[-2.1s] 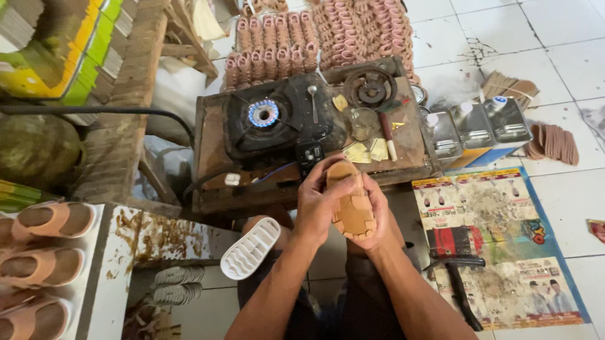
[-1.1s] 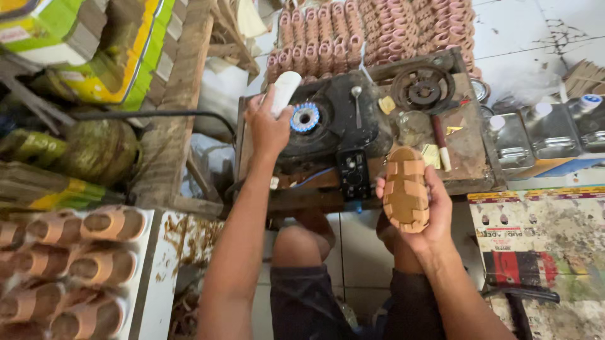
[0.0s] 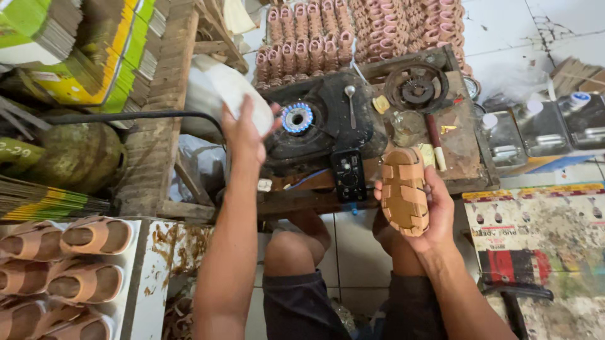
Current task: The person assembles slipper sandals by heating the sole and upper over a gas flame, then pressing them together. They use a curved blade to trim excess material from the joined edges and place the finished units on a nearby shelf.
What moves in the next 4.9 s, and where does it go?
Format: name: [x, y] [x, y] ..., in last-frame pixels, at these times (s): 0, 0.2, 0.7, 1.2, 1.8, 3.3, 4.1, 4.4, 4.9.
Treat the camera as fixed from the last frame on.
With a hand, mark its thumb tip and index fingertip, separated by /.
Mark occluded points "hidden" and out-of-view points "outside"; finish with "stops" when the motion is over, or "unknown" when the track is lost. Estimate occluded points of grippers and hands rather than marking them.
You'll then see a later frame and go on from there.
tan sandal upper on a shoe last: [404, 192] [408, 195] [368, 162] [275, 93] [287, 97] [354, 266] [350, 289] [348, 321] [347, 337]
white sandal sole: [240, 96] [262, 86] [282, 114] [328, 221] [322, 215] [320, 269] [322, 268] [319, 289] [319, 301]
left hand: [251, 98]/[242, 92] [269, 106]/[259, 92] [288, 132]/[268, 106] [325, 204]/[335, 197] [304, 200]/[324, 183] [302, 257]/[321, 219] [310, 275]/[328, 247] [305, 304]/[326, 271] [303, 318]/[325, 286]
right hand: [431, 167]/[396, 161] [432, 170]/[394, 167] [371, 143]/[365, 138] [271, 100]/[278, 85] [282, 106]/[294, 94] [344, 296]/[372, 241] [339, 317]/[366, 266] outside/[363, 296] outside/[360, 308]

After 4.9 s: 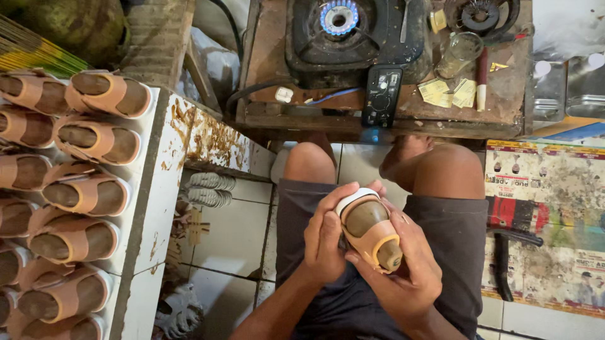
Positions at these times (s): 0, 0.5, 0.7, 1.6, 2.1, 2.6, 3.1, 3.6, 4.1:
tan sandal upper on a shoe last: [372, 234] [367, 237] [365, 239] [371, 238] [386, 246] [417, 259] [386, 316] stops
white sandal sole: [352, 196] [349, 201] [346, 202] [351, 207] [370, 216] [404, 227] [379, 272] [378, 276] [375, 283]
left hand: [330, 212]/[355, 187] [326, 218]/[352, 191] [323, 220]/[348, 194] [330, 220]/[352, 195] [338, 189]/[368, 188] [368, 271]/[394, 222] [357, 281]/[382, 275] [353, 280]/[380, 283] [374, 324]/[379, 290]
right hand: [349, 251]/[393, 209] [345, 257]/[388, 212] [342, 256]/[386, 215] [350, 254]/[385, 210] [374, 256]/[405, 226] [450, 269]/[463, 215] [394, 317]/[406, 278] [387, 314]/[403, 282] [385, 316]/[412, 263]

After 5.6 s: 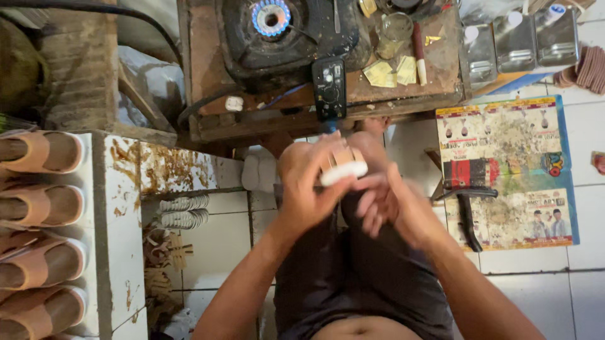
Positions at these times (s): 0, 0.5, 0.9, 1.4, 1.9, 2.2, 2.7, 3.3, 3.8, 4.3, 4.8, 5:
tan sandal upper on a shoe last: [340, 159] [351, 233] [354, 249] [355, 247] [350, 239] [358, 215] [397, 229] [342, 204] [347, 215] [344, 213] [344, 209] [343, 208]
white sandal sole: [344, 173] [366, 208] [372, 224] [373, 224] [371, 222] [367, 193] [379, 198] [362, 196] [365, 209] [361, 206] [361, 201] [362, 200]
black cobbler's hammer with curved blade end: [465, 201] [465, 201] [465, 201] [465, 201] [465, 201] [465, 201] [465, 201] [466, 198] [417, 177] [422, 188] [432, 218] [433, 220]
left hand: [354, 176]/[342, 145] [325, 219]/[340, 177] [354, 248]/[358, 204] [354, 242]/[354, 203] [356, 240]/[350, 198] [387, 236]/[354, 187] [363, 211]/[372, 193] [324, 186]/[328, 159] [340, 203]/[344, 176] [334, 192]/[341, 171] [320, 186]/[333, 164] [319, 183]/[331, 165]
right hand: [389, 170]/[360, 185] [377, 247]/[379, 195] [386, 244]/[375, 208] [388, 240]/[378, 206] [385, 237]/[376, 207] [369, 271]/[384, 196] [412, 269]/[405, 186] [453, 205]/[460, 181] [390, 184]/[370, 180] [388, 203]/[374, 195] [406, 227]/[386, 219] [408, 229]/[386, 217]

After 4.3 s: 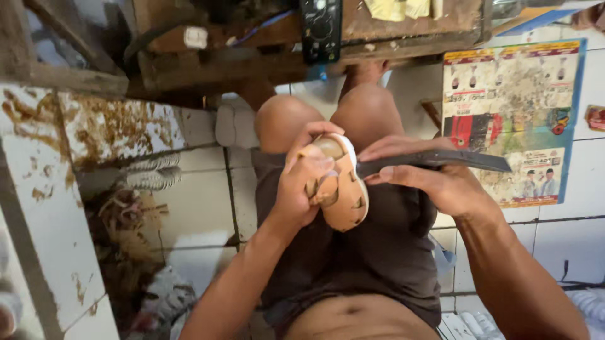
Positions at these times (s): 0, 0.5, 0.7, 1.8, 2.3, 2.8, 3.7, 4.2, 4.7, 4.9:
tan sandal upper on a shoe last: [337, 185] [337, 181] [336, 179] [356, 195] [363, 197] [350, 201] [350, 200] [347, 192] [344, 187] [344, 188]
white sandal sole: [357, 177] [358, 172] [358, 170] [370, 179] [373, 180] [375, 194] [377, 192] [375, 186] [372, 170] [371, 166]
black cobbler's hammer with curved blade end: [433, 159] [439, 191] [439, 194] [462, 164] [463, 151] [460, 171] [453, 211] [450, 219] [441, 230] [442, 228]
left hand: [326, 161]/[334, 133] [310, 154]/[326, 125] [308, 150]/[322, 125] [373, 223]/[361, 183] [379, 220]/[363, 179] [362, 185]/[356, 169] [352, 173]/[355, 162] [344, 164]/[352, 151] [350, 166]/[347, 147] [351, 172]/[346, 152]
right hand: [390, 173]/[373, 163] [407, 201]/[383, 189] [410, 204]/[384, 188] [438, 172]/[401, 167] [420, 188]/[397, 177] [408, 176]/[392, 156] [408, 217]/[393, 199] [415, 221]/[396, 204] [394, 221]/[385, 200] [391, 223]/[381, 203]

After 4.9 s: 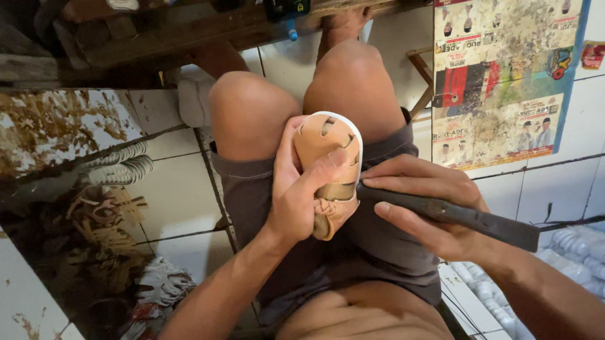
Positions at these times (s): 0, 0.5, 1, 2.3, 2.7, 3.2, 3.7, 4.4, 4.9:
tan sandal upper on a shoe last: [328, 175] [325, 173] [328, 176] [338, 170] [350, 180] [352, 186] [267, 138] [300, 204] [319, 212]
white sandal sole: [358, 145] [355, 144] [354, 138] [346, 144] [354, 157] [353, 164] [311, 91] [361, 146] [387, 156]
black cobbler's hammer with curved blade end: [444, 212] [444, 185] [448, 177] [475, 153] [491, 146] [478, 97] [489, 191] [500, 262] [482, 262]
left hand: [335, 156]/[327, 130] [332, 149]/[327, 129] [339, 158]/[327, 133] [363, 186]/[340, 157] [371, 198]/[348, 159] [371, 212]/[343, 177] [277, 142]/[151, 69] [348, 189]/[147, 115] [361, 220]/[213, 117]
right hand: [385, 208]/[372, 186] [389, 189]/[375, 168] [388, 169]/[377, 145] [411, 172]/[390, 149] [417, 180]/[385, 162] [412, 166]/[385, 151] [466, 194]/[417, 145] [456, 257]/[440, 187] [446, 256]/[430, 194]

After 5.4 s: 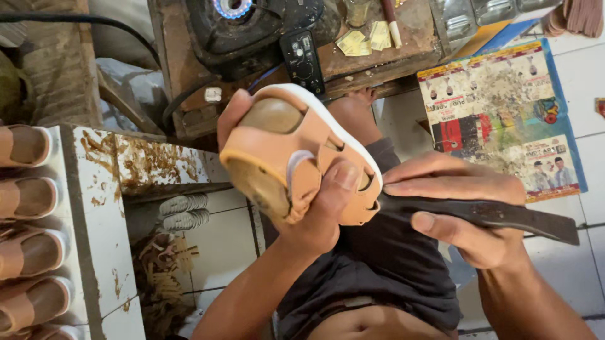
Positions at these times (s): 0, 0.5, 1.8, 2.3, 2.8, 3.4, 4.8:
tan sandal upper on a shoe last: [299, 159] [307, 165] [324, 172] [324, 173] [324, 175] [348, 172] [372, 199]
white sandal sole: [337, 126] [344, 132] [341, 153] [337, 149] [338, 151] [345, 146] [371, 173]
black cobbler's hammer with curved blade end: [480, 213] [475, 192] [417, 157] [418, 147] [411, 152] [461, 137] [443, 144]
left hand: [339, 164]/[241, 108] [353, 180]/[265, 123] [327, 170]/[327, 138] [327, 169]/[329, 140] [331, 178]/[329, 146] [366, 203]/[346, 139] [395, 224]/[386, 170]
right hand: [421, 224]/[400, 189] [427, 207]/[396, 178] [375, 178]/[362, 165] [375, 176]/[362, 166] [379, 169]/[364, 160] [435, 134]/[433, 121] [376, 239]/[380, 159]

